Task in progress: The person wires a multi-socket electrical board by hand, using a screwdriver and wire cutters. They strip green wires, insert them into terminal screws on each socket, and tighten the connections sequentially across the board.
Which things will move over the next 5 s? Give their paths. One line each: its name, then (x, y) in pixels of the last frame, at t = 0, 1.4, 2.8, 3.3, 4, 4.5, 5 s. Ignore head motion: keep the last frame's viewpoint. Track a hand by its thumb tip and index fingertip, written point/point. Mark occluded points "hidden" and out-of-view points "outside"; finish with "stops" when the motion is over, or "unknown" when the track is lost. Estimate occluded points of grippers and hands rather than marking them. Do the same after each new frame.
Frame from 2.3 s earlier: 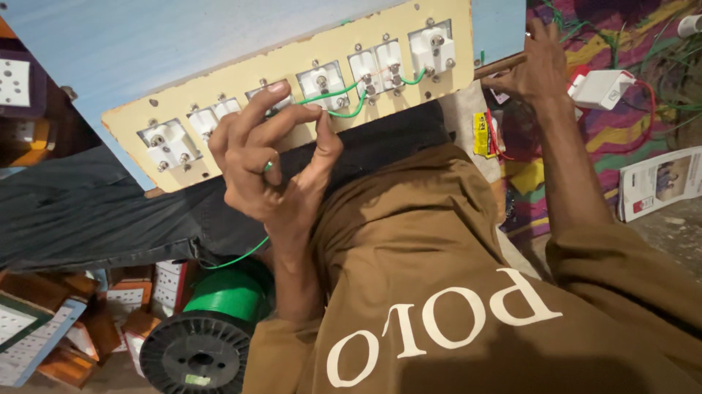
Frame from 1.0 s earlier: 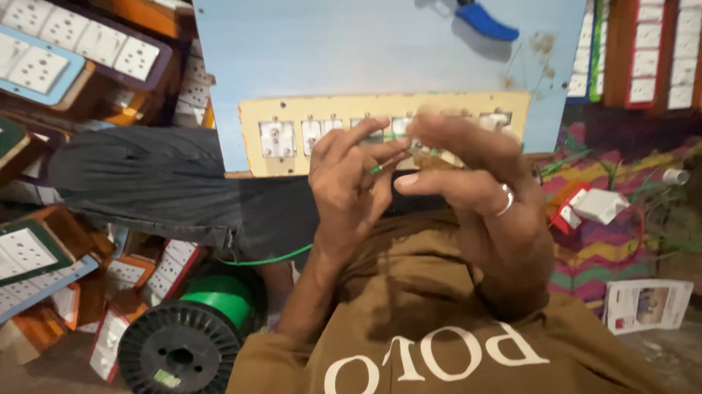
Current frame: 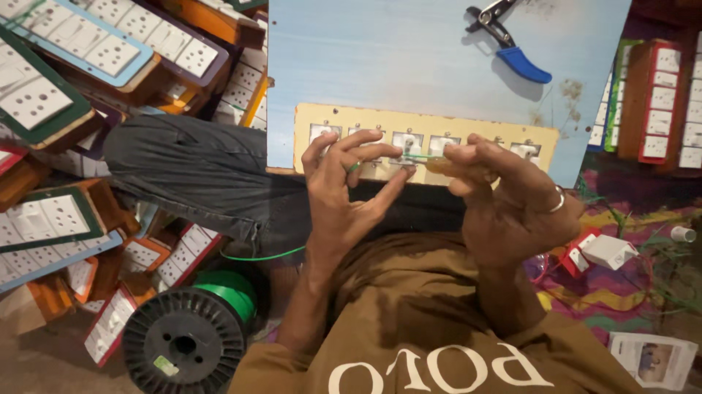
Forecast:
orange-handled screwdriver: (448, 166) (406, 172) (405, 160) (424, 169) (379, 228) (405, 103) (405, 103)
blue-handled wire cutters: (502, 33) (502, 33) (502, 33) (502, 33) (502, 33) (502, 33) (669, 76)
long green wire: (274, 256) (274, 275) (283, 256) (286, 217) (290, 231) (264, 244) (308, 240)
left hand: (404, 165)/(365, 170) (362, 188)/(363, 181) (377, 174)/(381, 156) (384, 178)/(394, 149) (392, 180)/(393, 159) (398, 172)/(391, 164) (408, 153)/(404, 139)
right hand: (457, 165)/(487, 143) (409, 196)/(410, 182) (418, 178)/(420, 172) (411, 200)/(427, 182) (391, 224)/(404, 191) (454, 87)/(453, 52) (657, 74)/(635, 70)

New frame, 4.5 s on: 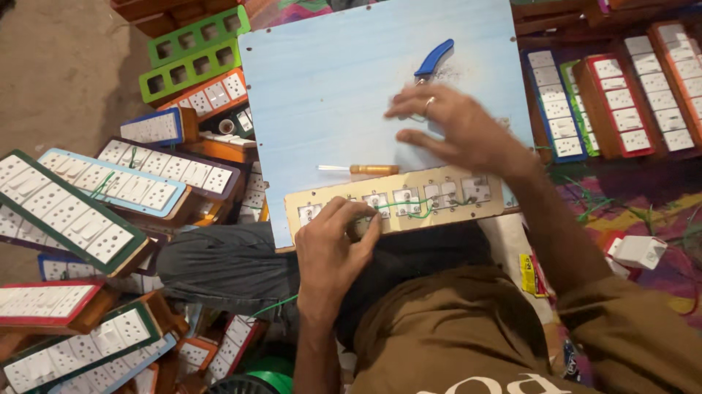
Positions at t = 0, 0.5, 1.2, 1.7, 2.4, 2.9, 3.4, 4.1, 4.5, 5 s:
cream multi-socket board panel: (395, 202) (395, 202) (439, 191) (437, 192) (436, 192) (437, 191) (439, 193) (432, 195) stops
orange-handled screwdriver: (364, 170) (364, 170) (364, 170) (364, 170) (364, 170) (364, 170) (364, 170) (380, 171) (478, 198) (418, 233)
blue-handled wire cutters: (428, 71) (549, 90) (411, 250) (417, 257) (455, 254) (444, 222) (489, 218) (429, 139) stops
long green wire: (279, 303) (315, 293) (292, 285) (297, 289) (302, 275) (310, 267) (314, 267) (301, 271) (303, 269) (311, 269)
left hand: (375, 219)/(367, 214) (380, 202)/(372, 192) (386, 225)/(377, 216) (391, 232)/(384, 224) (395, 227)/(381, 233) (396, 214)/(401, 202) (443, 207)/(412, 201) (400, 209)/(379, 209) (394, 205)/(377, 214) (385, 208)/(373, 215)
right hand: (403, 143)/(396, 119) (555, 88)/(541, 89) (402, 260)/(397, 240) (406, 267)/(405, 245) (437, 258)/(439, 234) (448, 244)/(433, 196) (454, 226)/(458, 185) (382, 168)/(382, 158) (456, 195)/(452, 179) (400, 216)/(414, 220)

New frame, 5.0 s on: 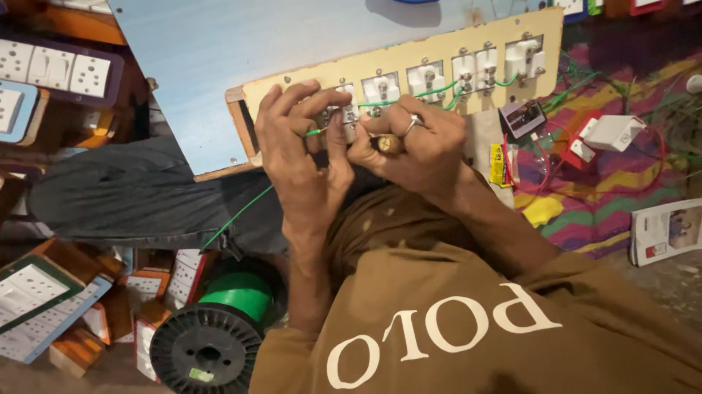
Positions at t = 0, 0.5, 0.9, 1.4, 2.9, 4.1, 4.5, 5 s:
orange-handled screwdriver: (385, 143) (392, 145) (406, 127) (569, 105) hidden hidden hidden hidden
long green wire: (244, 210) (236, 211) (244, 211) (251, 210) (254, 206) (257, 206) stops
smartphone: (523, 117) (523, 117) (523, 117) (523, 117) (535, 114) (538, 109) (537, 106) (544, 106)
left hand: (338, 111)/(321, 124) (340, 108)/(327, 106) (342, 112)/(324, 119) (353, 117)/(315, 144) (359, 114)/(331, 137) stops
right hand: (360, 120)/(379, 125) (369, 115)/(382, 124) (367, 119)/(375, 101) (551, 103)/(563, 89) (525, 77)/(537, 65) (497, 120)/(540, 79) (499, 115)/(546, 88) (525, 98)/(544, 70)

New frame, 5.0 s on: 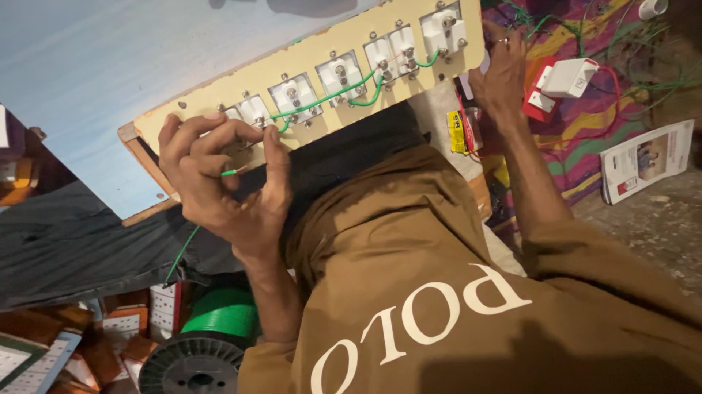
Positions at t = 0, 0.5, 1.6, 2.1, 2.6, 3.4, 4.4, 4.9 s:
long green wire: (183, 252) (189, 248) (195, 247) (194, 247) (181, 248) (166, 243) (155, 243) (152, 249)
smartphone: (474, 74) (471, 78) (477, 74) (477, 73) (473, 84) (475, 84) (416, 98) (416, 98)
right hand: (472, 56)/(486, 23) (472, 49)/(476, 37) (483, 28)/(486, 34) (486, 36)/(488, 32) (473, 71)/(488, 44) (475, 67)/(481, 52) outside (302, 115)/(307, 90)

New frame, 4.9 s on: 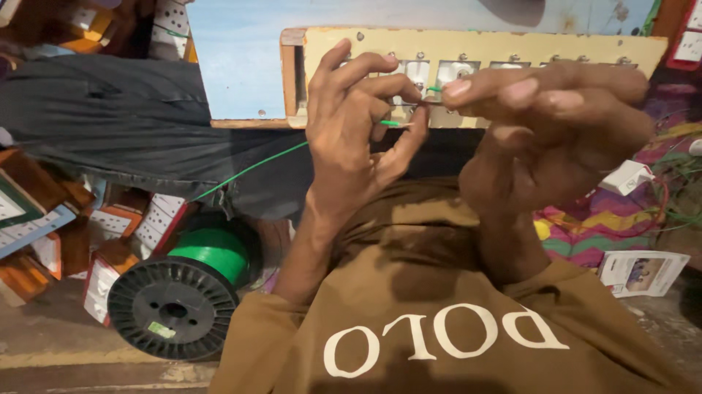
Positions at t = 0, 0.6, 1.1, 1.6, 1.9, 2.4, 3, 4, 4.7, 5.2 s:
cream multi-socket board panel: (483, 77) (469, 79) stops
orange-handled screwdriver: (466, 106) (464, 135) (461, 118) (468, 122) (459, 114) (446, 110) (431, 105) (424, 108) (431, 112) (445, 127)
long green wire: (252, 166) (252, 169) (252, 172) (240, 184) (241, 180) (238, 178) (240, 183) (254, 173) stops
left hand: (424, 102)/(386, 120) (419, 107)/(396, 115) (415, 105)/(387, 122) (405, 106)/(360, 118) (398, 100)/(357, 115) (390, 125)/(358, 127) (363, 134)/(375, 94) (401, 95)/(373, 80) (397, 111)/(363, 93) (411, 106)/(366, 75)
right hand: (521, 112)/(559, 93) (466, 152)/(503, 141) (466, 145)/(516, 129) (467, 142)/(545, 116) (437, 137)/(508, 99) (425, 161)/(433, 154) (441, 147)/(453, 140) (468, 141)/(464, 135) (465, 151)/(459, 127) (462, 134)/(454, 95)

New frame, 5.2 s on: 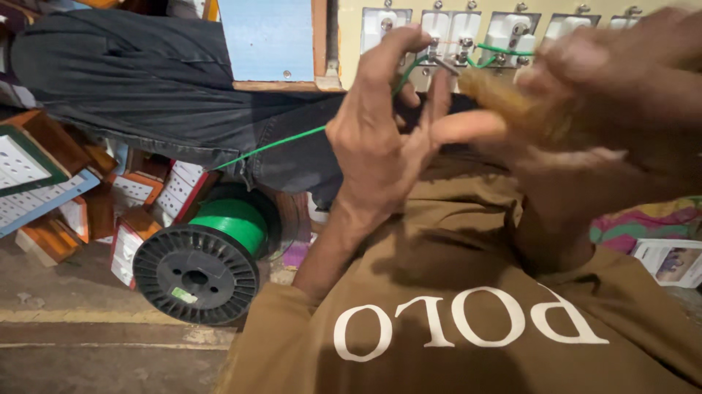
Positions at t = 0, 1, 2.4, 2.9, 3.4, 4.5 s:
cream multi-socket board panel: (516, 37) (516, 37) (516, 37) (516, 37) (583, 41) (561, 49)
orange-handled screwdriver: (496, 96) outside stops
blue-handled wire cutters: hidden hidden (423, 154) (471, 170) (483, 111) outside
long green wire: (274, 143) (264, 150) (232, 173) (232, 171) (263, 149) (231, 168)
left hand: (456, 71)/(410, 31) (417, 82)/(397, 43) (372, 139)/(353, 120) (361, 104)/(323, 135) (413, 75)/(390, 84) (381, 78)/(377, 55)
right hand: (526, 103)/(524, 52) outside (412, 151)/(427, 118) (432, 174)/(446, 124) (477, 142)/(526, 68) outside

